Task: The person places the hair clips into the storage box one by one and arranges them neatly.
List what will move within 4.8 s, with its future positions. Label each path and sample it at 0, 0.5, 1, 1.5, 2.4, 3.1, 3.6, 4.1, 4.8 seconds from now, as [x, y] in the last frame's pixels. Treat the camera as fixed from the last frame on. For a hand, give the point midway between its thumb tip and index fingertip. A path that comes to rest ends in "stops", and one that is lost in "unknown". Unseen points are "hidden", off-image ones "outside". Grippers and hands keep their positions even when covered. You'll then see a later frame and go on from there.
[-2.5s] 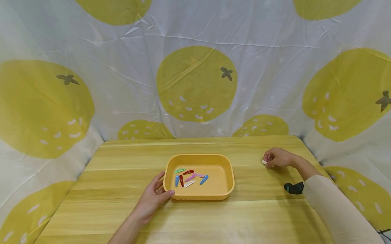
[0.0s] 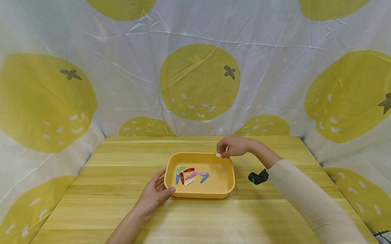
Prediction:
white hair clip: [219, 155] [203, 162] [193, 173] [192, 181] [195, 183] stops
right hand: [218, 157] [202, 164] [192, 174] [190, 181] [192, 179] [202, 165] [212, 160] [222, 156] [239, 147]

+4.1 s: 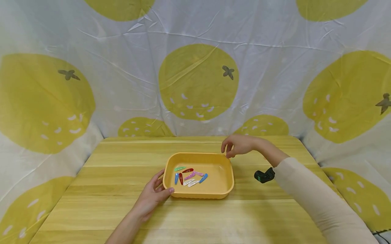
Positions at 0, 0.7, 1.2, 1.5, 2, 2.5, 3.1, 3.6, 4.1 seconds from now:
right hand: [221, 156] [238, 146] [248, 143] [253, 142] [260, 145] [266, 151] [261, 157] stops

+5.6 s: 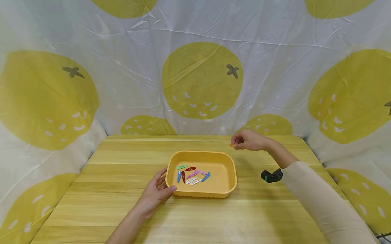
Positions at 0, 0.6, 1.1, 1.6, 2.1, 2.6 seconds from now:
orange hair clip: [233, 146] [216, 150] [206, 162] [197, 171] [198, 179] [200, 183]
right hand: [230, 148] [213, 152] [204, 163] [195, 173] [196, 179] [198, 183]

